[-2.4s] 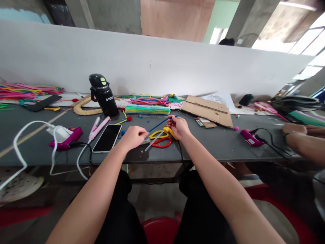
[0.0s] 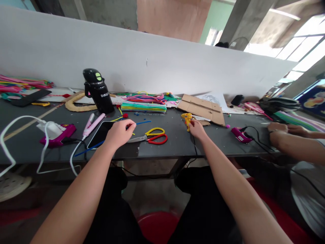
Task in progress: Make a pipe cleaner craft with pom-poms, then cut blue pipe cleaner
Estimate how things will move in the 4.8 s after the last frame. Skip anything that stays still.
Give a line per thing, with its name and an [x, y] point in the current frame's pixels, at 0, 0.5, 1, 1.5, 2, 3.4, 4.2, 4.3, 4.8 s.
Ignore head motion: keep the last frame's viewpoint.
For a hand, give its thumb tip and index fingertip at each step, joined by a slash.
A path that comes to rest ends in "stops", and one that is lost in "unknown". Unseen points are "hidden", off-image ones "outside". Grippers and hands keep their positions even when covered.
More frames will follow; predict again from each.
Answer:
blue pipe cleaner: [118, 135] [121, 134] [136, 126] [132, 118] [117, 111] [129, 115] [140, 114] stops
scissors with red and yellow handles: [149, 137] [149, 137] [149, 138] [166, 129] [160, 116] [159, 120] [163, 134] [163, 134] [160, 134]
left hand: [135, 125]/[135, 128] [137, 125]/[136, 128] [137, 127]/[138, 130] [129, 122]/[130, 126] [115, 117]/[118, 120] [126, 121]/[129, 121] [140, 118]/[140, 122] [139, 118]/[139, 123] [141, 118]/[142, 123]
right hand: [189, 124]/[188, 123] [176, 131]/[175, 130] [159, 139]/[153, 135] [166, 134]/[172, 132] [162, 120]/[167, 119] [156, 124]/[164, 127] [161, 139]/[166, 139] [161, 139]/[166, 138] [158, 139]/[163, 139]

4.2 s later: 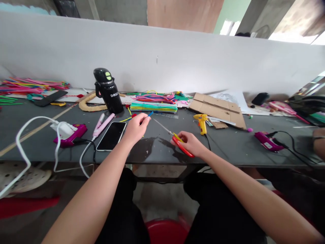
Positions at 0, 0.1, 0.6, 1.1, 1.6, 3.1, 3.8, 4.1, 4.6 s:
blue pipe cleaner: [150, 115] [149, 116] [151, 117] [152, 119] [153, 118] [153, 124] stops
left hand: [149, 119]/[149, 123] [149, 120]/[148, 125] [151, 120]/[151, 124] [152, 121]/[152, 127] [153, 121]/[153, 126] [152, 125]/[151, 129] stops
right hand: [172, 144]/[178, 143] [172, 143]/[178, 142] [169, 144]/[175, 143] [168, 144]/[173, 143] [167, 143]/[174, 145] [165, 135]/[176, 142] stops

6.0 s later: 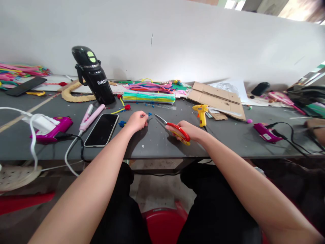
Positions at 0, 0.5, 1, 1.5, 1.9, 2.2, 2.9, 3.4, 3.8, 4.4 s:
right hand: [163, 128]/[176, 135] [160, 128]/[174, 136] [158, 129]/[173, 136] [158, 129]/[172, 136] [157, 130]/[173, 135] [157, 127]/[172, 133] [160, 129]/[173, 137] [159, 128]/[172, 136] [156, 127]/[170, 135] [157, 126]/[169, 135]

